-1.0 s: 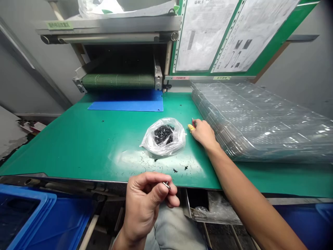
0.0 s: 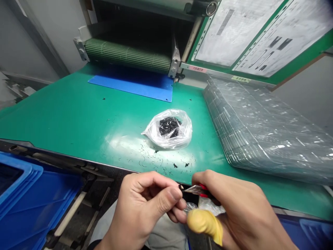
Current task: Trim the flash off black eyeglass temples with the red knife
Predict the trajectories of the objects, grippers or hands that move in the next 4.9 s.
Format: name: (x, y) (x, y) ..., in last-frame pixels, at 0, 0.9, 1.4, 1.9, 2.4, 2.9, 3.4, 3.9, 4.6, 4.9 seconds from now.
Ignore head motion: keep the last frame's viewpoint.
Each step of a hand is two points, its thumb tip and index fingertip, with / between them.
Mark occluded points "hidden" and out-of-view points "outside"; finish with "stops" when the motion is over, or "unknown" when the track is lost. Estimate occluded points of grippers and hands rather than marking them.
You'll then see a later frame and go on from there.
red utility knife: (202, 190) (198, 199) (199, 203) (199, 202) (203, 210) (200, 203) (202, 206) (202, 209) (204, 205) (204, 209)
small black plastic part: (181, 187) (187, 207) (186, 205) (186, 206) (188, 208) (188, 206) (190, 209) (189, 206) stops
left hand: (179, 185)/(180, 195) (186, 208)/(196, 206) (186, 205)/(194, 203) (187, 210)/(194, 207) (193, 216)/(189, 208) (191, 213)/(188, 206) (192, 216)/(191, 209) (194, 211)/(191, 206) (197, 217)/(193, 209) (194, 213)/(192, 209)
right hand: (190, 209)/(195, 193) (189, 203)/(199, 212) (186, 199)/(200, 217) (190, 201)/(202, 219) (185, 209)/(204, 224) (186, 202)/(198, 215) (189, 204)/(201, 217) (192, 203)/(203, 221) (192, 203)/(200, 214) (191, 207)/(201, 220)

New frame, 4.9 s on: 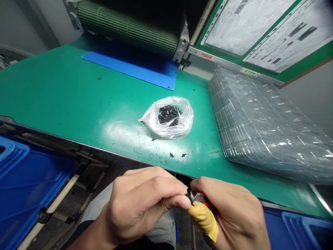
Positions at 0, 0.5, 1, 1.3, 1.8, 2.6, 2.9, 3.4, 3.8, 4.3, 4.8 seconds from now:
small black plastic part: (189, 196) (187, 196) (187, 197) (189, 198) (192, 203) (191, 201) (192, 199) (192, 199) (192, 200) (191, 198) (194, 202)
left hand: (193, 204)/(190, 199) (187, 205)/(187, 204) (185, 206)/(186, 203) (191, 209)/(188, 204) (193, 217)/(191, 211) (190, 211)/(188, 208) (195, 208)/(190, 202) (193, 206)/(189, 202) (193, 209)/(189, 206) (194, 207)/(189, 202) (197, 213)/(195, 210)
right hand: (188, 196)/(196, 210) (185, 196)/(198, 213) (183, 197)/(194, 212) (182, 197)/(186, 190) (186, 201)/(194, 209) (185, 202)/(190, 199) (184, 197)/(193, 204) (186, 197)/(191, 196) (183, 203)/(188, 199) (185, 199)/(191, 201) (188, 201)/(197, 217)

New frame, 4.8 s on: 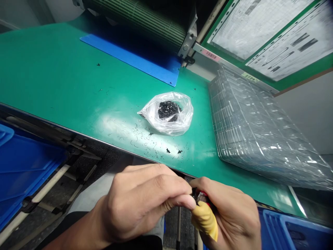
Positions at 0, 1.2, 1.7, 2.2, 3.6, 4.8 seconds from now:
left hand: (198, 207)/(194, 203) (192, 205)/(194, 207) (191, 201)/(193, 203) (194, 205)/(195, 210) (195, 202)/(191, 203) (195, 203)/(194, 203)
right hand: (186, 194)/(193, 211) (183, 201)/(190, 200) (186, 200)/(190, 203) (184, 201)/(190, 196) (184, 200)/(186, 193) (186, 201)/(190, 198)

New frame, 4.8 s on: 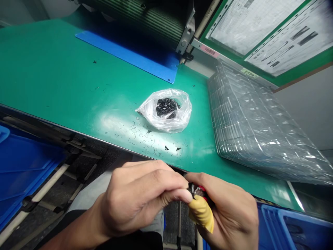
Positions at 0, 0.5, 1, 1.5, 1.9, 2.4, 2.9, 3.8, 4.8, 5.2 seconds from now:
red utility knife: (201, 192) (204, 181) (221, 180) (225, 183) (212, 194) (201, 197) (195, 194) (195, 198) (194, 202) (191, 200)
small black plastic part: (191, 190) (189, 178) (188, 174) (193, 182) (199, 200) (201, 210) (195, 203) (188, 205) (186, 203) (181, 205)
left hand: (191, 197)/(190, 198) (186, 183)/(184, 182) (183, 178)/(187, 179) (191, 185)/(193, 185) (199, 206)/(194, 201) (196, 223)/(197, 212) (190, 216)/(193, 208) (181, 217)/(181, 204) (182, 213)/(180, 201) (180, 219)/(179, 203)
right hand: (183, 196)/(187, 193) (188, 184)/(187, 183) (194, 174)/(190, 173) (191, 178)/(189, 173) (197, 208)/(188, 185) unknown

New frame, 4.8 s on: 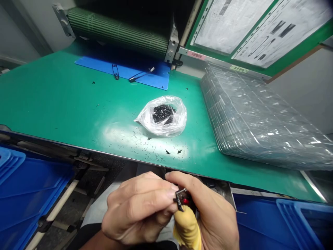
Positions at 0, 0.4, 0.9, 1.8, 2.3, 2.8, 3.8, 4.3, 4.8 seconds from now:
small black plastic part: (179, 201) (173, 202) (175, 208) (174, 203) (174, 202) (174, 203) (171, 200) (168, 200) (165, 205)
left hand: (175, 209)/(174, 199) (174, 214)/(171, 200) (178, 226)/(176, 207) (169, 213)/(169, 202) (171, 210)/(167, 199) (173, 210)/(169, 202) (172, 210)/(170, 196) (168, 209)/(168, 197) (171, 209)/(167, 204)
right hand: (174, 225)/(167, 184) (163, 226)/(168, 180) (161, 218)/(167, 183) outside/(167, 179) (164, 205)/(167, 177) (168, 229)/(168, 178) (162, 204)/(166, 175) (155, 202)/(162, 180) (160, 200)/(167, 179)

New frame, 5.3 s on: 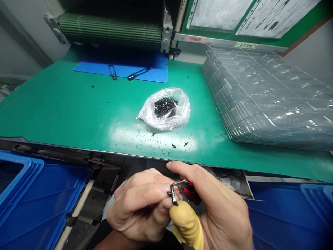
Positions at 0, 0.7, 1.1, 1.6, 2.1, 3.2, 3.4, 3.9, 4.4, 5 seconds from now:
red utility knife: (188, 190) (191, 190) (189, 191) (187, 189) (186, 191) (186, 192) (187, 194) (189, 190) (186, 189) (207, 163)
small black plastic part: (173, 194) (171, 194) (172, 197) (171, 192) (171, 195) (169, 194) (171, 193) (172, 193) (173, 189) (138, 174)
left hand: (175, 206)/(173, 193) (174, 199)/(173, 191) (175, 202)/(174, 192) (173, 201)/(173, 186) (173, 204)/(171, 190) (173, 203)/(171, 189) (171, 204)/(172, 190) (176, 200)/(175, 191) (174, 200)/(172, 188) (139, 175)/(135, 175)
right hand: (168, 195)/(171, 169) (168, 194)/(174, 177) (164, 196)/(170, 175) (168, 194)/(169, 169) (167, 196)/(169, 170) (164, 197)/(169, 168) (165, 197)/(170, 175) (170, 197)/(173, 172) (169, 195)/(171, 167) (198, 164)/(192, 153)

